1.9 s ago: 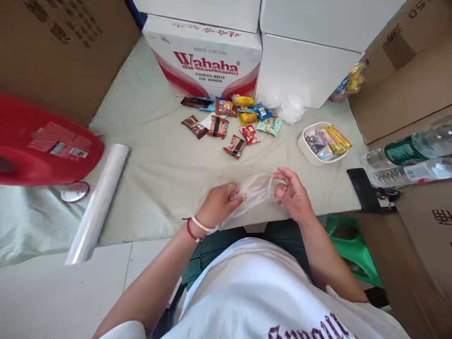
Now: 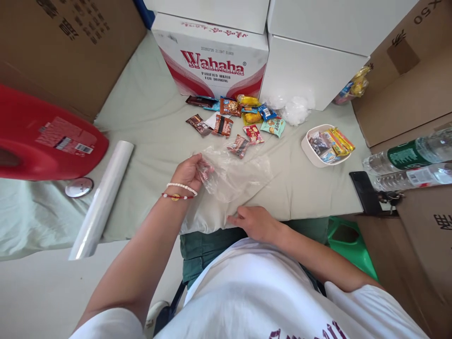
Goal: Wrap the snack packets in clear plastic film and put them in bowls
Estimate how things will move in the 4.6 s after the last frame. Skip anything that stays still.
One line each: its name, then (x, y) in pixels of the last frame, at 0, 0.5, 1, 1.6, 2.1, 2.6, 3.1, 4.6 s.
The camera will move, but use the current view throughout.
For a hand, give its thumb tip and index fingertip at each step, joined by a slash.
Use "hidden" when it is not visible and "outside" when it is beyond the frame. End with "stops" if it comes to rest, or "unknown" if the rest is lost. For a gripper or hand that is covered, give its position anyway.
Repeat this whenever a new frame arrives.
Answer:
clear plastic film sheet: (226, 188) (230, 182) (230, 189) (220, 185) (225, 192) (238, 192) stops
yellow snack packet: (248, 101) (248, 101) (248, 101) (248, 101) (248, 101) (248, 101) (248, 101) (234, 186)
left hand: (205, 153)/(202, 160) (210, 164)/(208, 169) (200, 154)/(199, 162) (203, 186)/(190, 167) (184, 207)/(182, 185) (220, 195)/(217, 174) (220, 195)/(217, 172) (227, 205)/(214, 178)
right hand: (240, 223)/(227, 221) (257, 177)/(242, 168) (245, 218)/(229, 209) (243, 201)/(234, 197) (261, 207)/(258, 190) (272, 219)/(266, 202) (258, 131)/(255, 135) (247, 196)/(238, 178)

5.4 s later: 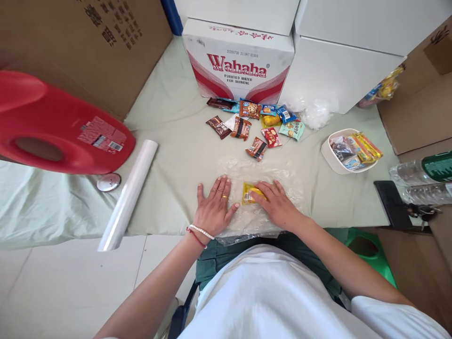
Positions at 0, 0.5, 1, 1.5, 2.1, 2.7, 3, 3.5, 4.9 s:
yellow snack packet: (255, 193) (263, 198) (253, 197) (253, 197) (253, 197) (253, 197) (253, 197) (253, 197) hidden
red snack packet: (271, 137) (271, 137) (271, 137) (271, 137) (274, 135) (259, 196) stops
left hand: (238, 202)/(231, 179) (224, 204)/(231, 186) (206, 195)/(214, 181) (217, 185)/(214, 170) (233, 221)/(240, 208) (231, 219)/(231, 196) (207, 226)/(218, 207) (238, 225)/(228, 202) (254, 202)/(260, 195)
right hand: (265, 202)/(250, 194) (273, 221)/(265, 199) (286, 214)/(274, 211) (297, 229)/(280, 218) (273, 140)/(277, 137) (261, 198)/(254, 197) (260, 196)/(253, 193) (276, 234)/(277, 197) (267, 171)/(267, 167)

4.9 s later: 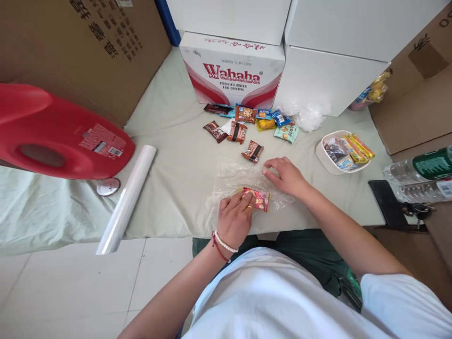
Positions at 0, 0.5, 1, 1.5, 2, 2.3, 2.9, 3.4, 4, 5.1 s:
clear plastic film sheet: (251, 193) (236, 198) (242, 198) (242, 204) (259, 198) (258, 194) (244, 192) (242, 191) (404, 135) (350, 149)
yellow snack packet: hidden hidden hidden hidden hidden hidden hidden hidden (405, 135) (351, 150)
red snack packet: (257, 199) (250, 198) (248, 199) (248, 200) (252, 196) (249, 191) (244, 189) (242, 192) hidden hidden
left hand: (250, 204)/(256, 197) (247, 206)/(251, 210) (226, 198)/(211, 177) (223, 184)/(217, 183) (250, 202)/(249, 204) (254, 208)/(260, 199) (251, 208)/(263, 200) (217, 206)/(220, 202) (223, 209)/(227, 205) unknown
right hand: (262, 173)/(262, 169) (254, 200)/(243, 197) (259, 212)/(238, 207) (257, 213)/(239, 210) (253, 214)/(241, 212) (268, 217)/(256, 208) (257, 186)/(256, 189) (241, 201)/(241, 190) (413, 128)/(407, 132) (377, 111)/(376, 111)

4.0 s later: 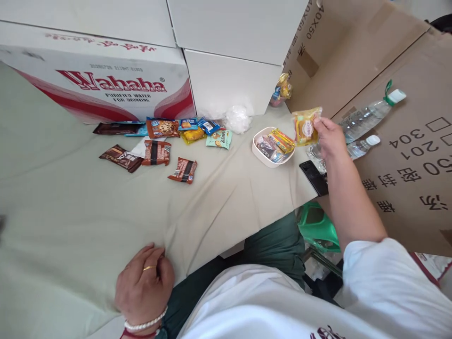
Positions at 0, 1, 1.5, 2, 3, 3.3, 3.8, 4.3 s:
clear plastic film sheet: (307, 126) (279, 143) stops
yellow snack packet: (307, 126) (280, 144) stops
clear plastic film sheet: hidden hidden hidden (213, 106) (226, 210) (218, 210) (191, 223) (198, 216)
crumpled clear film piece: hidden hidden hidden hidden (235, 210) (228, 207) (246, 179) (225, 120)
right hand: (310, 120)/(309, 123) (291, 106)/(290, 106) (284, 77)/(275, 87) (240, 94)/(238, 92) (245, 211)/(239, 214) (234, 209)/(232, 193) (248, 166)/(248, 166) (206, 216)/(204, 207)

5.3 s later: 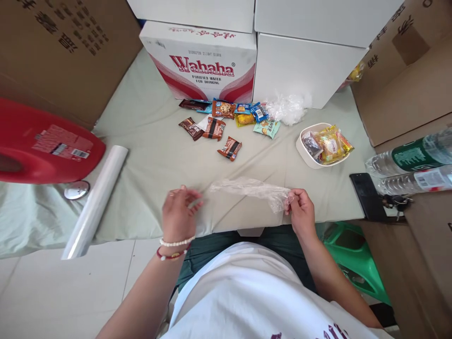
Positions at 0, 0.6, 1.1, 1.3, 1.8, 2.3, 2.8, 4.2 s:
clear plastic film sheet: (254, 192) (249, 200) (247, 199) (245, 201) (226, 210) (233, 200) (238, 199) (237, 193)
left hand: (191, 184)/(194, 194) (237, 196)/(230, 195) unknown
right hand: (288, 192)/(289, 197) (282, 211)/(282, 213) (245, 190)/(245, 186) (251, 190)/(256, 191) (249, 187)/(258, 188) (258, 189)/(265, 190) (272, 178)/(275, 183) (264, 210)/(258, 194)

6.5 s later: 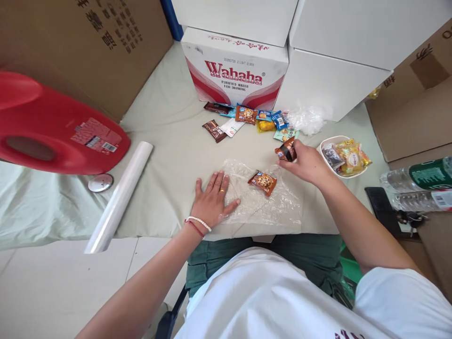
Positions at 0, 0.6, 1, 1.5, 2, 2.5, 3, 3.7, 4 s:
brown snack packet with black stripe: (286, 151) (262, 180) (301, 155) (255, 195) (257, 193) (248, 191) (254, 192) stops
brown snack packet with black stripe: (262, 182) (257, 185) (295, 155) (252, 198) (254, 196) (246, 194) (252, 196) stops
clear plastic film sheet: (261, 196) (261, 196) (261, 196) (261, 196) (261, 196) (261, 196) (261, 196) (254, 186) (248, 184)
left hand: (239, 200)/(229, 176) (239, 200)/(229, 176) (239, 200)/(227, 175) (238, 200)/(227, 175) (239, 200)/(228, 175) (238, 200)/(228, 175) (221, 193)/(221, 173) (221, 204)/(222, 207) (219, 183)/(217, 190)
right hand: (279, 162)/(288, 151) (262, 189)/(266, 179) (292, 165)/(299, 159) (258, 205)/(258, 193) (261, 203)/(258, 191) (257, 195)/(252, 186) (268, 233)/(265, 208) (273, 191)/(268, 193) (271, 181)/(268, 183)

